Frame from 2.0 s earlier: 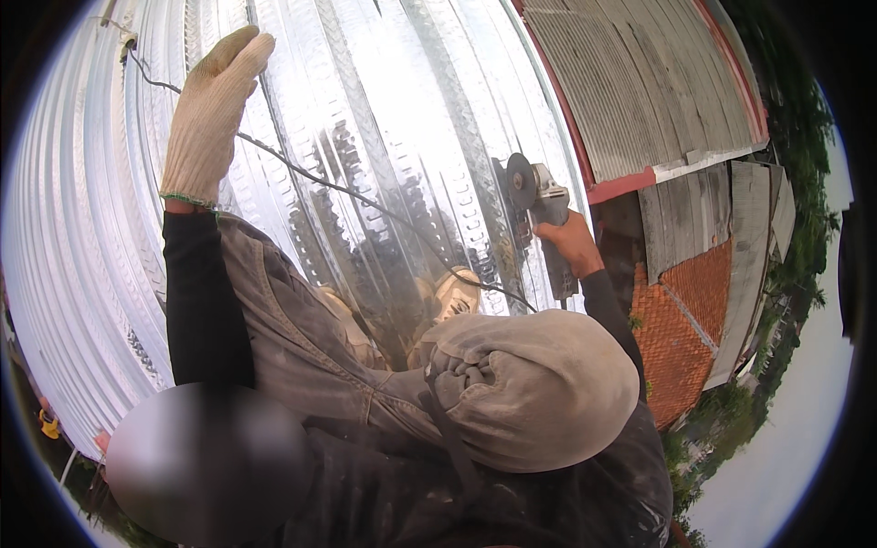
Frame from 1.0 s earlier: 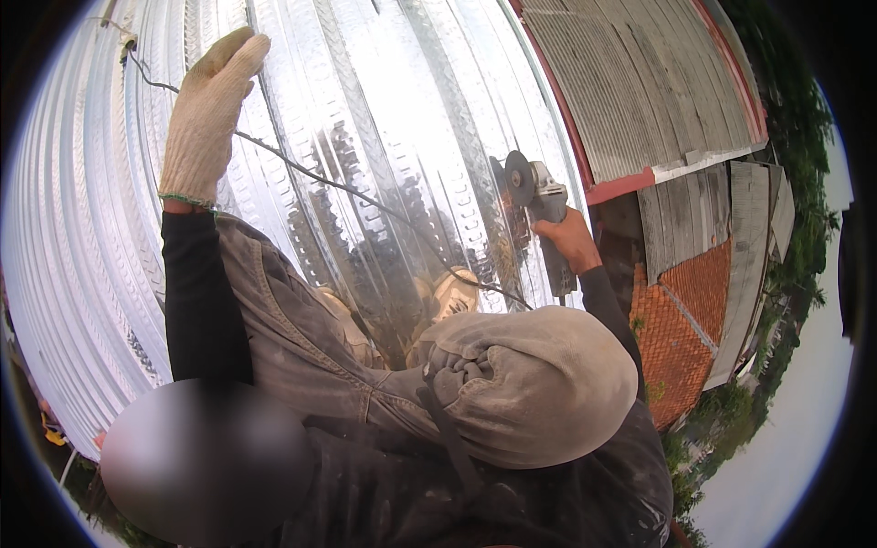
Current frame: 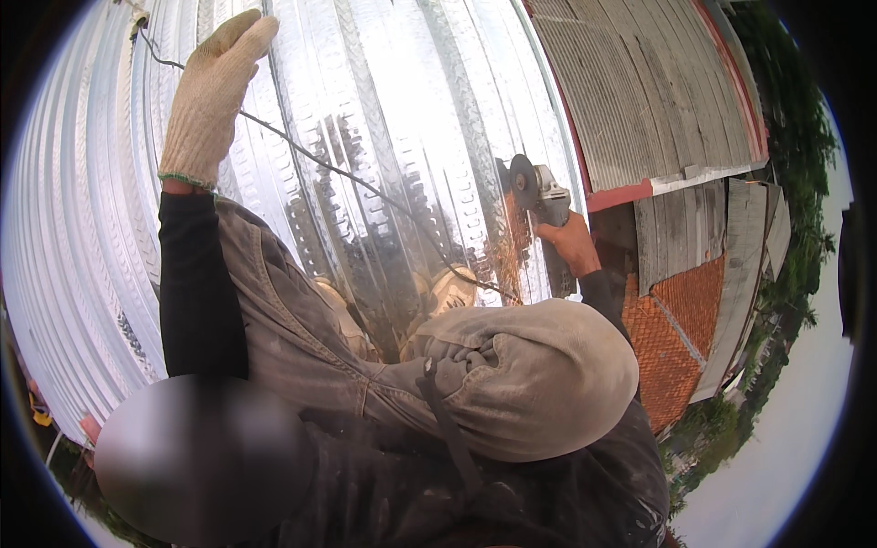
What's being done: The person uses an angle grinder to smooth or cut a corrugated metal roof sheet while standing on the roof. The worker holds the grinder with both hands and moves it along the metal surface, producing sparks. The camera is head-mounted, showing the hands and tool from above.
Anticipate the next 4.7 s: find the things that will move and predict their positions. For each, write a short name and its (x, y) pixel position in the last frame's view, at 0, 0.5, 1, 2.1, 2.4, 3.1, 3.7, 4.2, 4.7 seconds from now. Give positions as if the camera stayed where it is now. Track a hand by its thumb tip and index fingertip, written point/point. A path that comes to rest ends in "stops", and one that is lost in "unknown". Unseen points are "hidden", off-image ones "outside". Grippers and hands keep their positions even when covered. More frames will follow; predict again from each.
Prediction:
left hand: (270, 29)/(252, 18) (262, 34)/(250, 20) (266, 29)/(246, 19) (282, 21)/(261, 11) (281, 20)/(260, 10) (278, 13)/(262, 10) (276, 22)/(258, 14) (305, 12)/(282, 3) (296, 9)/(277, 4)

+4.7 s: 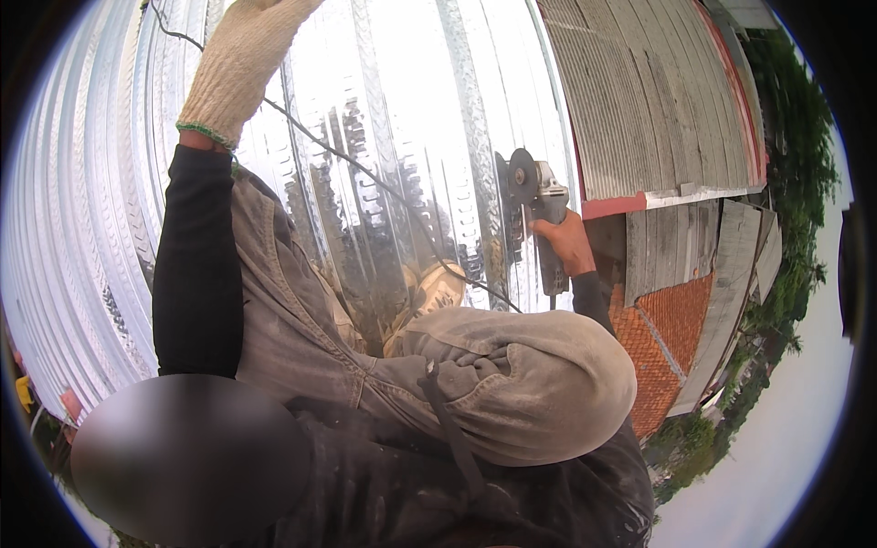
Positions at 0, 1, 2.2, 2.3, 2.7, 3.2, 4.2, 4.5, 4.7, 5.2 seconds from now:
corded angle grinder: (547, 210) (546, 208) (546, 192) (545, 191) (546, 186) (539, 175) (503, 135) (472, 107) (477, 116) (461, 95)
right hand: (534, 224)/(537, 219) (533, 222)/(537, 218) (531, 206)/(534, 202) (530, 204)/(534, 201) (531, 200)/(535, 196) (529, 191)/(530, 185) (476, 118)/(469, 128) (456, 93)/(449, 107) (463, 96)/(453, 109) (443, 84)/(437, 96)

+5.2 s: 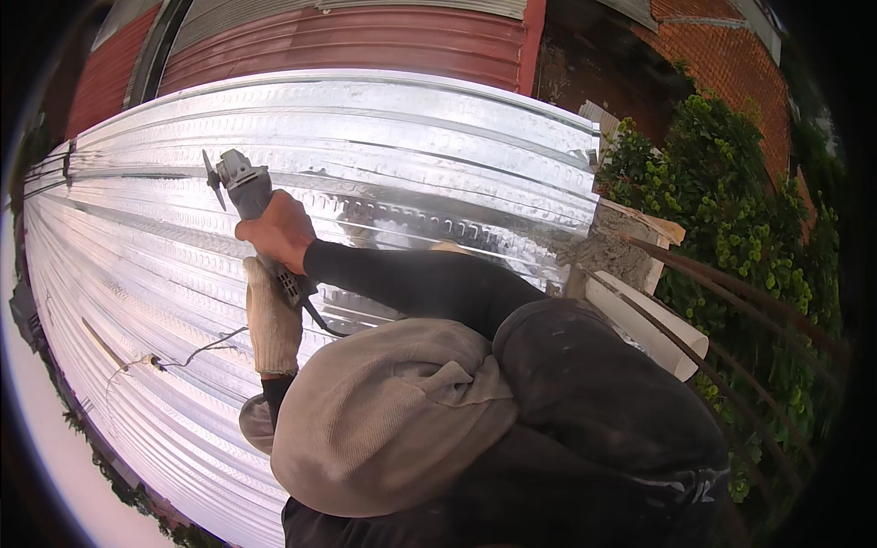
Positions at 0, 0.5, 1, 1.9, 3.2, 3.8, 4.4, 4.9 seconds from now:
corded angle grinder: (259, 212) (207, 267) (157, 374) (159, 379) (147, 352) (156, 370) (154, 381) (160, 357)
left hand: (255, 262)/(271, 247) (220, 291)/(233, 272) (169, 381)/(176, 365) (166, 378)/(176, 369) (148, 332)/(160, 326) (155, 366)/(167, 358) (155, 375)/(167, 364) (168, 359)/(181, 354)
right hand: (244, 231)/(265, 224) (281, 169)/(306, 145) (472, 107)/(492, 94) (467, 111)/(485, 120) (458, 115)/(468, 91) (473, 111)/(475, 88) (455, 115)/(460, 95) (372, 195)/(371, 179)

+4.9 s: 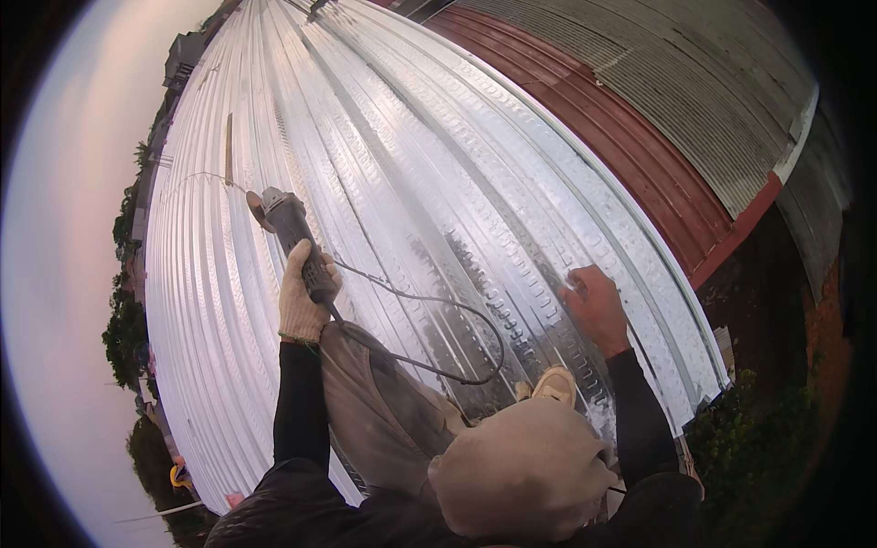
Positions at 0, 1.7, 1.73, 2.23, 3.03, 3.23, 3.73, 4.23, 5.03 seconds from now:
corded angle grinder: (295, 236) (525, 194) (525, 189) (457, 111) (592, 185) (615, 234) (634, 278) (635, 292) (632, 289)
left hand: (302, 245)/(314, 251) (520, 302)/(531, 278) (522, 298)/(536, 272) (482, 215)/(502, 200) (519, 283)/(513, 262) (439, 239)/(413, 234) (445, 245)/(400, 242) stops
right hand: (562, 292)/(571, 279) (508, 190)/(515, 189) (514, 178)/(521, 181) (445, 86)/(463, 108) (577, 202)/(593, 199) (602, 251)/(613, 242) (624, 298)/(632, 284) (625, 311)/(633, 297) (621, 308)/(628, 295)

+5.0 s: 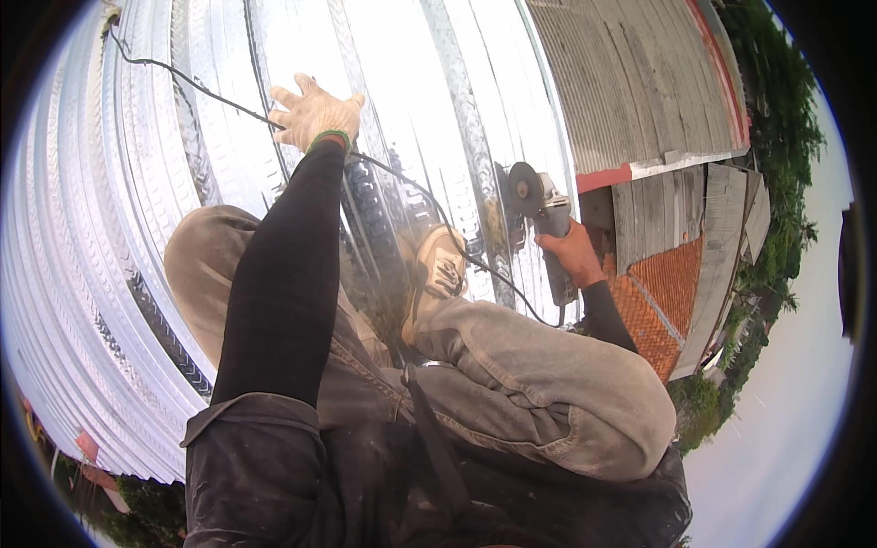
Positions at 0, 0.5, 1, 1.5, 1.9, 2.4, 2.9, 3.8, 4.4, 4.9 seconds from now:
corded angle grinder: (551, 225) (549, 221) (551, 216) (550, 214) (548, 212) (549, 203) (549, 197) (550, 187) stops
right hand: (538, 237)/(541, 225) (538, 235)/(541, 225) (538, 228)/(541, 218) (537, 223)/(542, 216) (538, 223)/(544, 214) (538, 216)/(543, 210) unknown

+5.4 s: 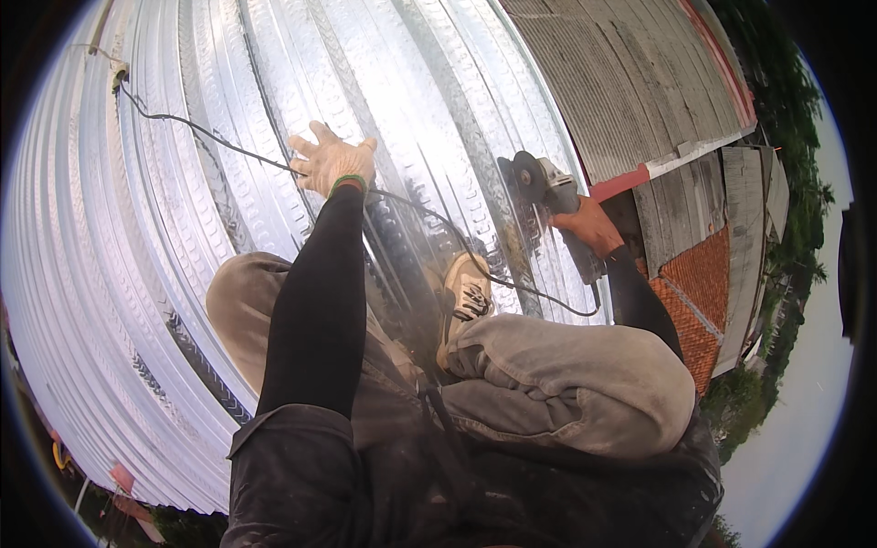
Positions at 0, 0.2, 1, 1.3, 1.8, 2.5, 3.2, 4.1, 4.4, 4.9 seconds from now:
corded angle grinder: (563, 204) (564, 208) (568, 218) (568, 220) (569, 224) (572, 232) (575, 241) (576, 213) (568, 198) (565, 198)
right hand: (554, 221)/(560, 216) (555, 225)/(560, 220) (559, 234)/(565, 230) (561, 237)/(568, 233) (560, 244)/(566, 237) (564, 252)/(570, 246) (567, 261)/(573, 254) (567, 228)/(571, 221) (559, 215)/(563, 209) (556, 215)/(560, 209)

